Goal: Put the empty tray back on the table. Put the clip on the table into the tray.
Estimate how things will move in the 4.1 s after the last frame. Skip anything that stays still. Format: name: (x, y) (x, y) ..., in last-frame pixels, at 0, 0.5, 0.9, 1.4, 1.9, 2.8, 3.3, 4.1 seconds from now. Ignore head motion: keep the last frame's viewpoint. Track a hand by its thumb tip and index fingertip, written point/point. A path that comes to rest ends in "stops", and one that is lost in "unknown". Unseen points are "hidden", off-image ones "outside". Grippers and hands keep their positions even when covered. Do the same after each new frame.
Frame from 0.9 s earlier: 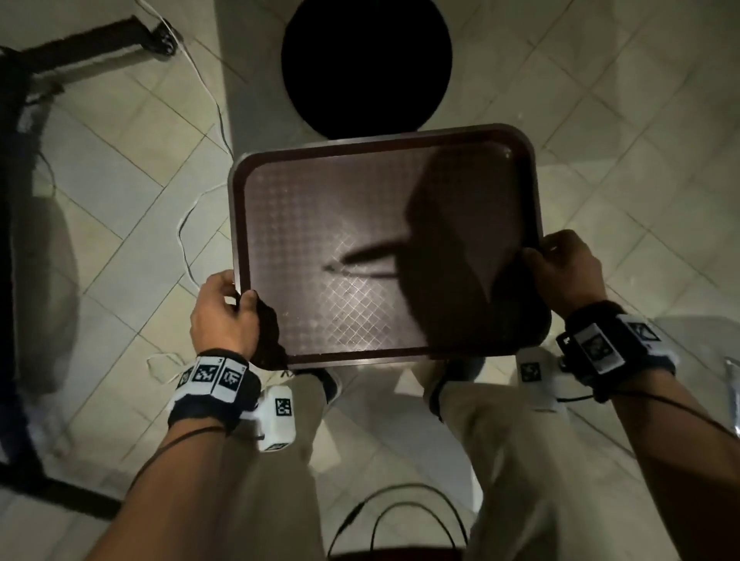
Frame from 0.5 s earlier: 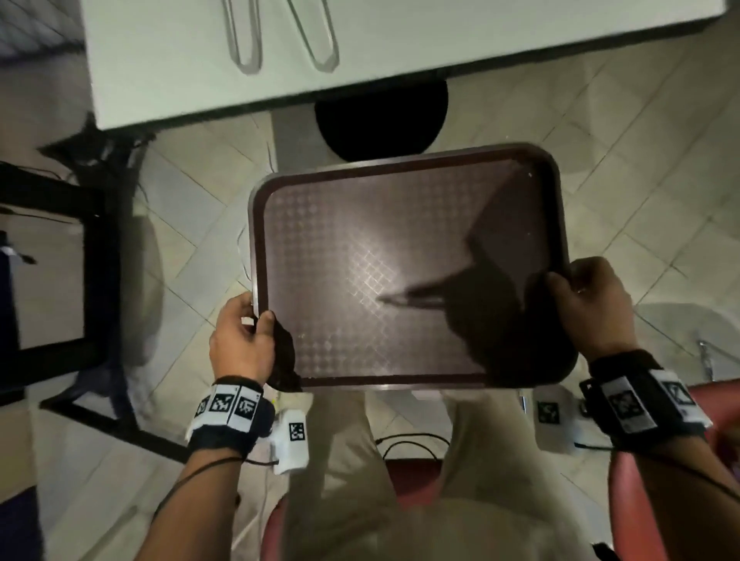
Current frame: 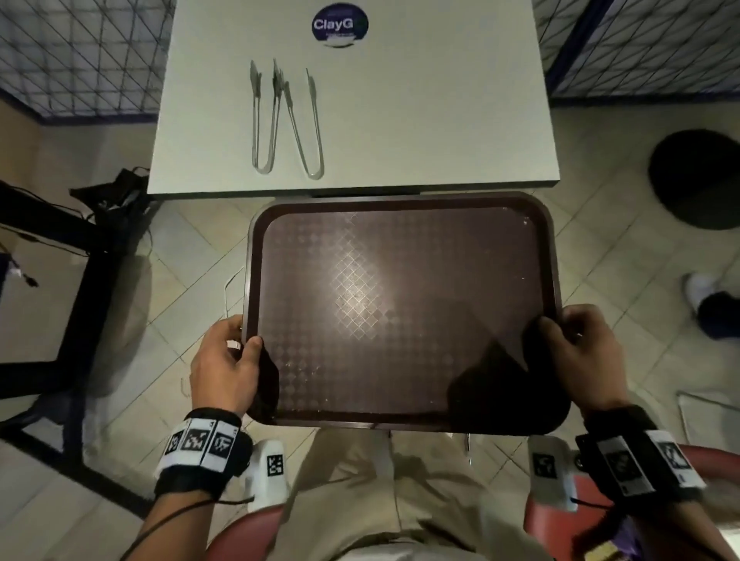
brown plastic tray: (404, 312) (394, 261) (413, 194) (455, 125) (460, 128) (458, 121) stops
left hand: (255, 336)/(249, 319) (254, 280)/(245, 263) (283, 212)/(275, 198) (345, 154)/(333, 146) (357, 149)/(349, 142) (329, 138)/(309, 121) (255, 121)/(241, 118) (257, 121)/(253, 115)
right hand: (543, 318)/(556, 319) (541, 264)/(555, 268) (546, 197)/(558, 198) (565, 114)/(573, 114) (560, 128)/(568, 129) (520, 107)/(523, 97) (326, 106)/(332, 90) (315, 119)/(317, 113)

